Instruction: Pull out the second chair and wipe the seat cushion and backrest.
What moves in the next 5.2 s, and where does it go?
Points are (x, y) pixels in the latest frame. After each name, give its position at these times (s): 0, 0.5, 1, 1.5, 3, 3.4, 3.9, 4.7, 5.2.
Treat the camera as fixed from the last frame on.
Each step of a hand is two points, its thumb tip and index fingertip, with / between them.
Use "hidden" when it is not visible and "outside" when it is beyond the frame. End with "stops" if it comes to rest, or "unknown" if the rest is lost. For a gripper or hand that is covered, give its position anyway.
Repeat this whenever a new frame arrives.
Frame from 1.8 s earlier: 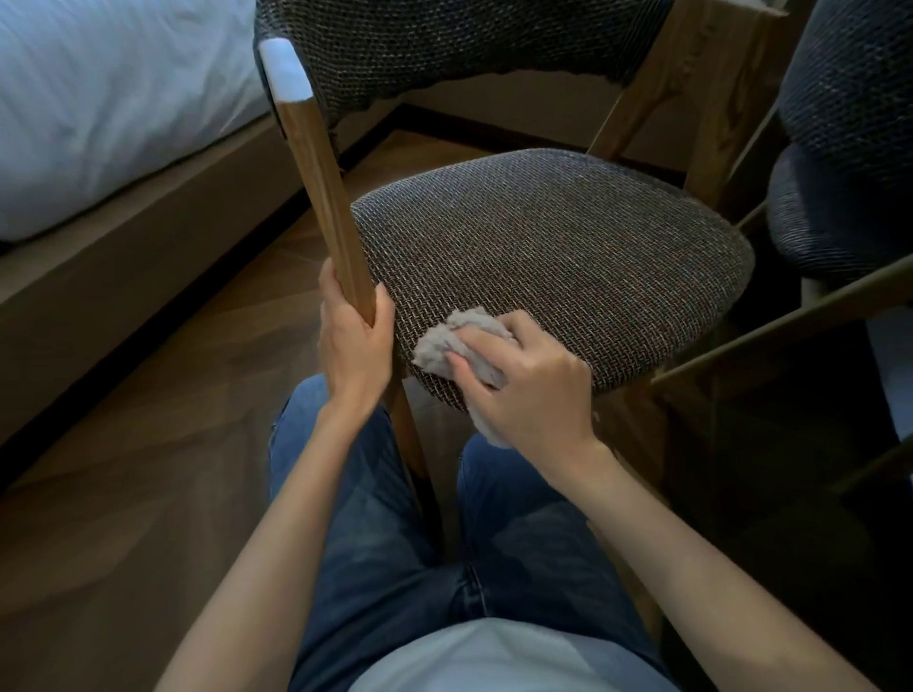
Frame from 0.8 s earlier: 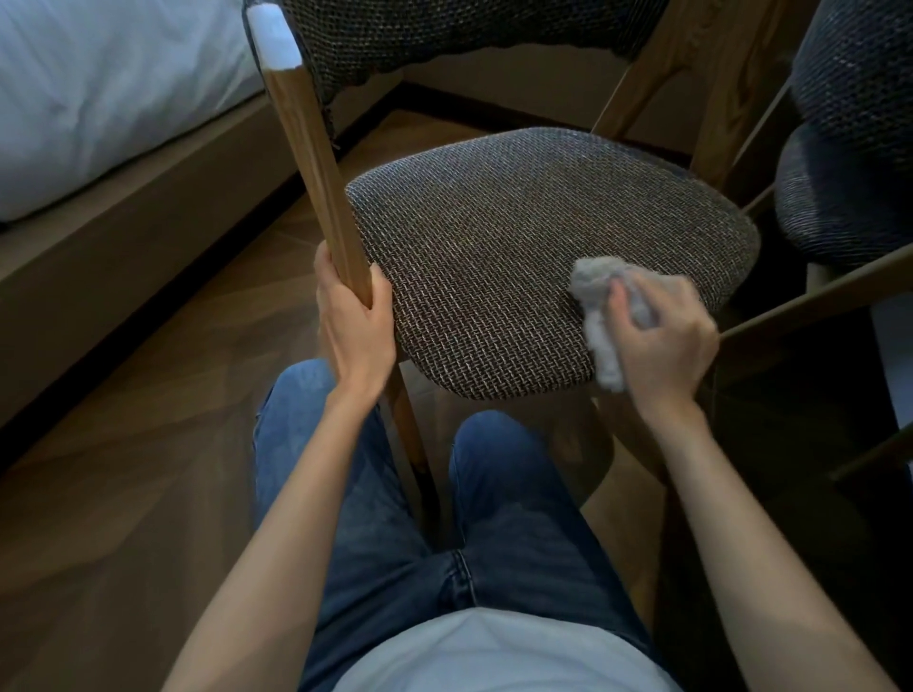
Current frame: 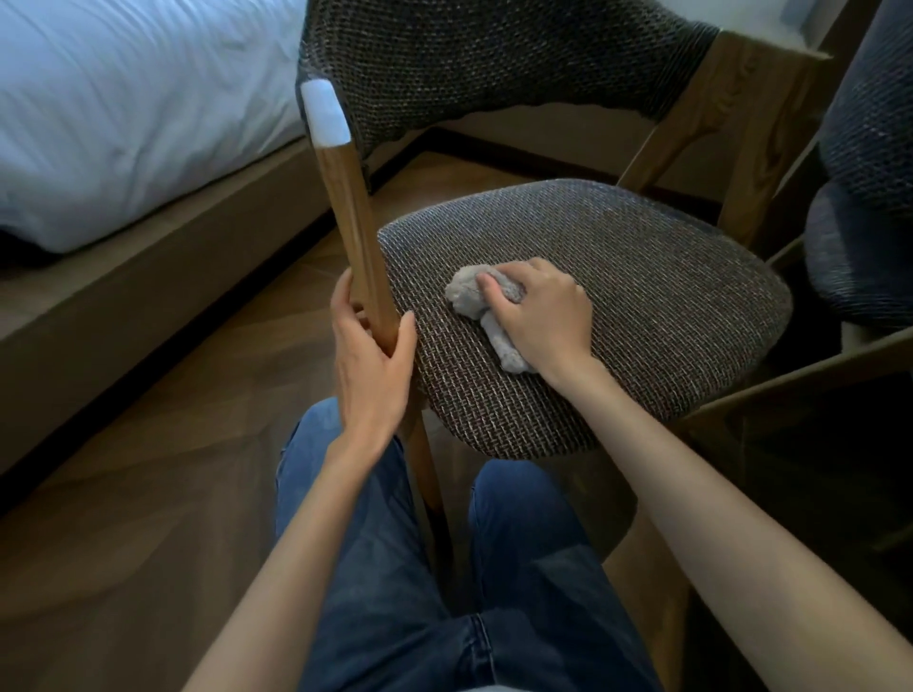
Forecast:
grey cleaning cloth: (481, 300) (506, 215) (524, 33) outside (437, 42) outside (429, 28) (346, 43) (354, 73)
left hand: (411, 311)/(348, 266) (470, 208)/(487, 164) (491, 204)/(482, 188) (486, 197)/(485, 188) (449, 192)/(448, 186) (443, 197)/(446, 190) (439, 196)/(440, 190) (439, 198)/(437, 198) (433, 207)/(422, 205)
right hand: (486, 271)/(494, 268) (509, 169)/(505, 193) (525, 12)/(529, 13) outside (446, 69)/(432, 26) outside (436, 42)/outside (350, 62)/(351, 27) (346, 94)/(375, 59)

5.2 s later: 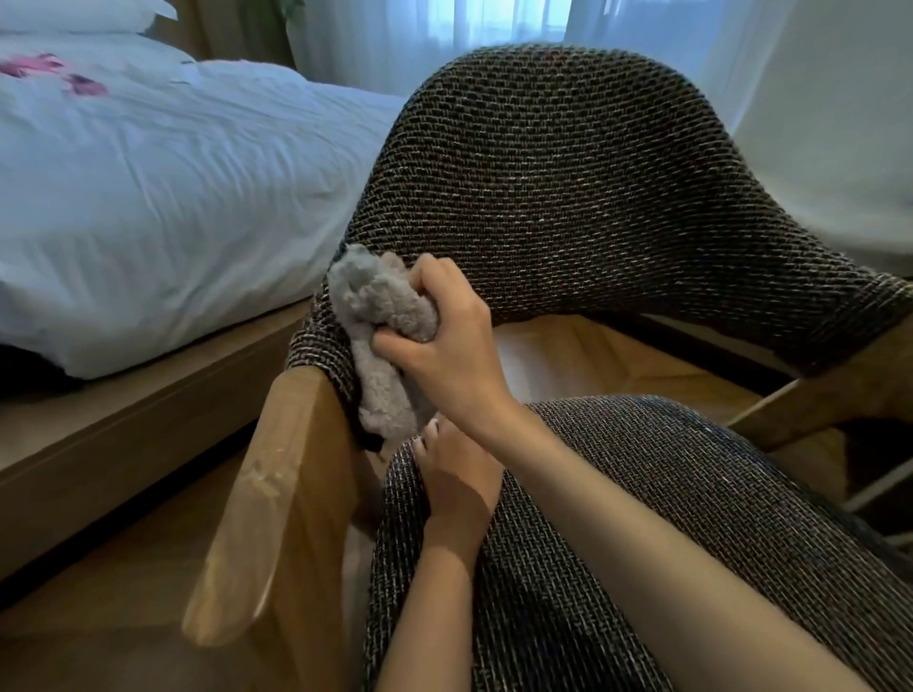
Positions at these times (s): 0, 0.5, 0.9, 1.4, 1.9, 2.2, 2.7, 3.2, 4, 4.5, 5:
grey cleaning cloth: (379, 321) (557, 181) (563, 314) (593, 221) (674, 206) (651, 294) (715, 292) (779, 376) outside outside (858, 536)
left hand: (474, 432)/(462, 418) (505, 426)/(505, 411) (533, 433)/(528, 411) (554, 437)/(548, 410) (556, 437)/(552, 409) (556, 438)/(553, 408) (560, 444)/(556, 410) (567, 449)/(562, 416) (571, 451)/(566, 419) (573, 459)/(570, 426) (605, 530)/(602, 485)
right hand: (368, 338)/(408, 311) (571, 193)/(577, 154) (567, 328)/(564, 298) (597, 250)/(601, 205) (676, 225)/(675, 180) (662, 317)/(648, 283) (726, 301)/(708, 272) (791, 390)/(767, 366) outside outside (882, 519)/(872, 484)

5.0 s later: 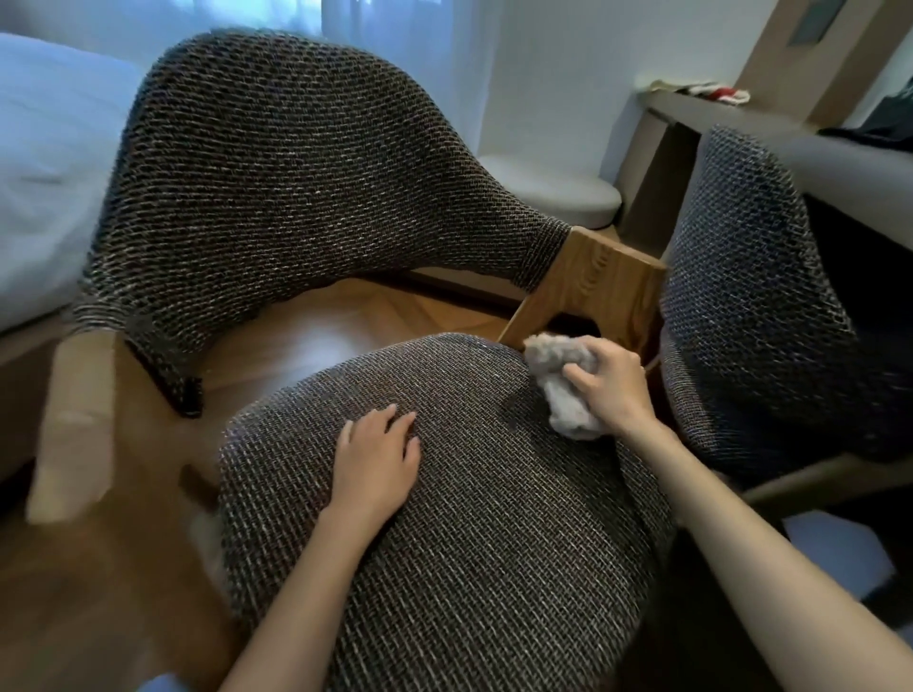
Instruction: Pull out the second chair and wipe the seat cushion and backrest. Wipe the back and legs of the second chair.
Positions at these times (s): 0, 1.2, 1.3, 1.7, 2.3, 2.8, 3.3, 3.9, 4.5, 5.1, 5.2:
grey cleaning cloth: (559, 380) (195, 375) (208, 399) (160, 416) (165, 530) (330, 532) (343, 537) (236, 208) outside outside outside
left hand: (417, 429)/(413, 401) (69, 528)/(78, 425) (68, 524)/(78, 426) (63, 523)/(77, 424) (53, 531)/(80, 427) (54, 527)/(74, 430) (61, 523)/(90, 434) unknown
right hand: (567, 365)/(561, 347) (192, 414)/(185, 390) (201, 432)/(196, 405) (171, 398)/(129, 387) (180, 479)/(152, 476) (320, 510)/(324, 472) (334, 521)/(362, 502) (254, 146)/(254, 164) outside outside outside

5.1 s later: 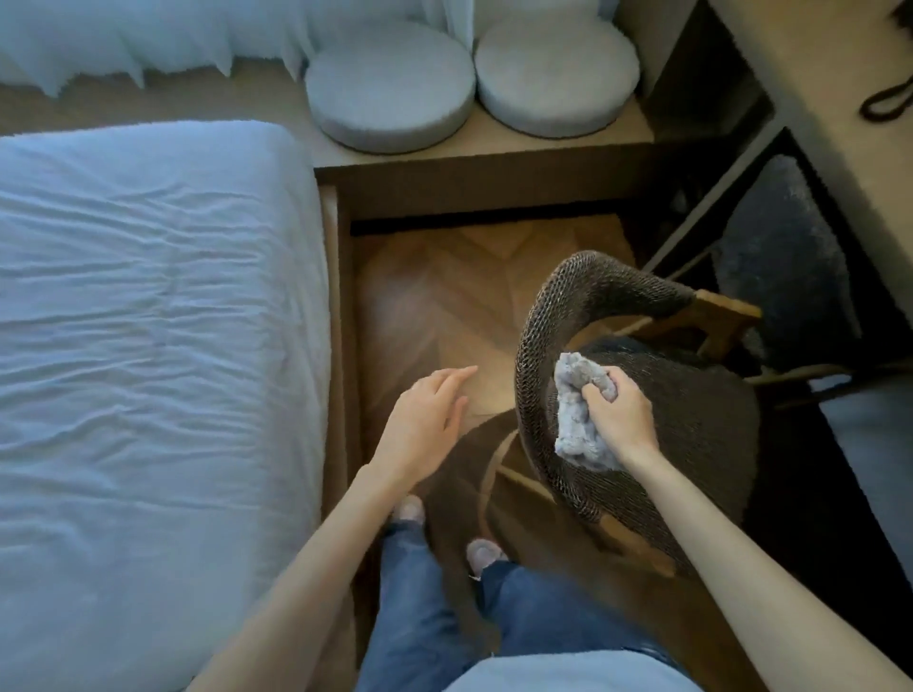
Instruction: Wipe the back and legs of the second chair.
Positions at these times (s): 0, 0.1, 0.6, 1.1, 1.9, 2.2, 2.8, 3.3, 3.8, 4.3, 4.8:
grey cleaning cloth: (578, 410) (590, 413) (605, 418) (598, 411) (559, 462) (531, 427) (544, 528) (489, 535) (409, 455) (408, 454) (416, 410)
woven chair with wooden arms: (649, 392) (649, 392) (649, 392) (649, 392) (611, 407) (601, 405) (579, 443) (564, 457) stops
left hand: (466, 396)/(474, 365) (473, 370)/(488, 343) (546, 327)/(582, 304) (543, 372)/(567, 370) (525, 429)/(537, 407) (513, 369)/(556, 346) (531, 432)/(562, 394) (504, 465)/(525, 471) (423, 440)/(430, 439) (411, 438)/(435, 438) (433, 409)/(442, 414)
right hand: (586, 386)/(583, 382) (602, 391)/(599, 387) (630, 407)/(629, 399) (620, 415)/(623, 411) (561, 464)/(573, 468) (520, 411)/(544, 415) (536, 477)/(564, 492) (497, 548)/(513, 576) (431, 479)/(440, 480) (423, 449)/(444, 459) (402, 419)/(436, 422)

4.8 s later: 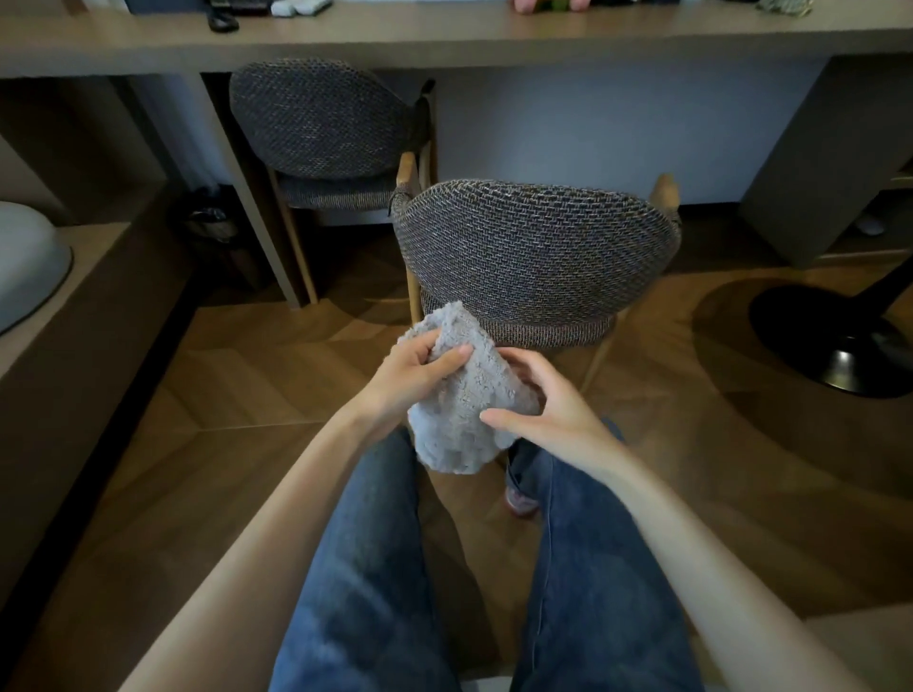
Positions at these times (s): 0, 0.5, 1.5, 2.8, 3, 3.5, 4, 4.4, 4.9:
grey cleaning cloth: (464, 392) (609, 276) (670, 270) (639, 293) (669, 252) (621, 278) (576, 311) (602, 230) (567, 273)
left hand: (469, 347)/(471, 356) (489, 234)/(482, 200) (647, 225)/(657, 194) (656, 228)/(650, 206) (658, 226)/(651, 204) (581, 220)/(604, 183) (551, 214)/(569, 176) (528, 211)/(550, 174) (488, 217)/(501, 175)
right hand: (479, 413)/(487, 354) (635, 256)/(680, 255) (685, 263)/(730, 233) (666, 272)/(667, 273) (659, 248)/(681, 235) (645, 266)/(663, 259) (594, 310)/(616, 304) (609, 225)/(644, 213) (570, 265)/(604, 255)

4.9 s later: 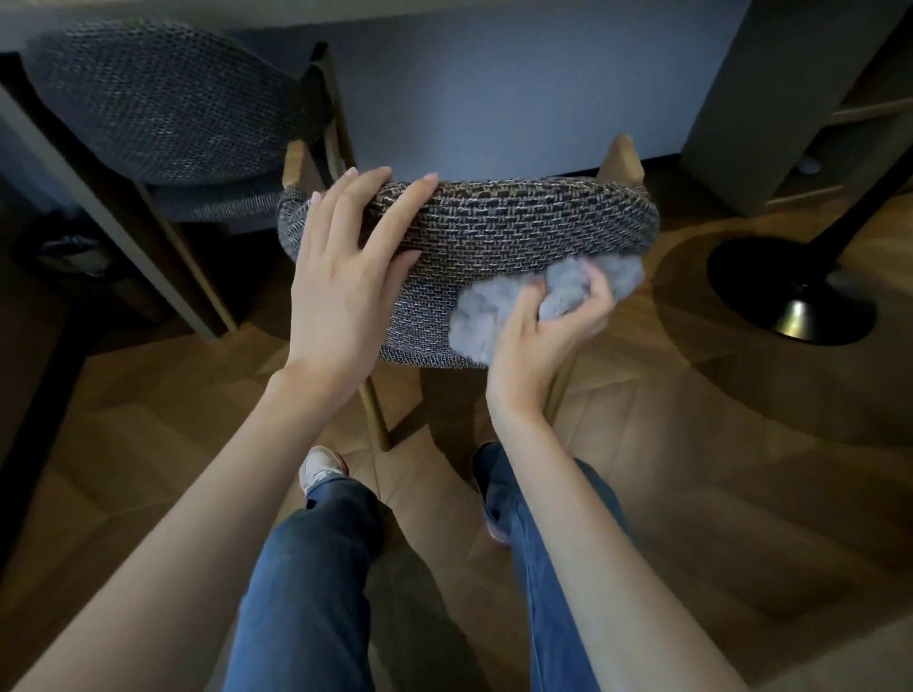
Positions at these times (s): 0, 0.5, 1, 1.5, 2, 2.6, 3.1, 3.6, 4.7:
grey cleaning cloth: (528, 300) (529, 260) (477, 359) (472, 258) (444, 341) (425, 386) (373, 213) (411, 314) (357, 308)
left hand: (401, 239)/(409, 173) (392, 241)/(409, 175) (391, 235)/(409, 176) (375, 240)/(404, 177) (377, 242)/(400, 180) (336, 314)/(347, 246) (359, 280)/(311, 185) (397, 354)/(393, 314) (338, 340)/(333, 289)
right hand: (530, 289)/(575, 269) (532, 265)/(615, 245) (485, 355)/(519, 335) (467, 277)/(502, 261) (455, 352)/(481, 339) (439, 377)/(460, 371) (415, 266)/(414, 186) (439, 342)/(434, 316) (391, 313)/(395, 311)

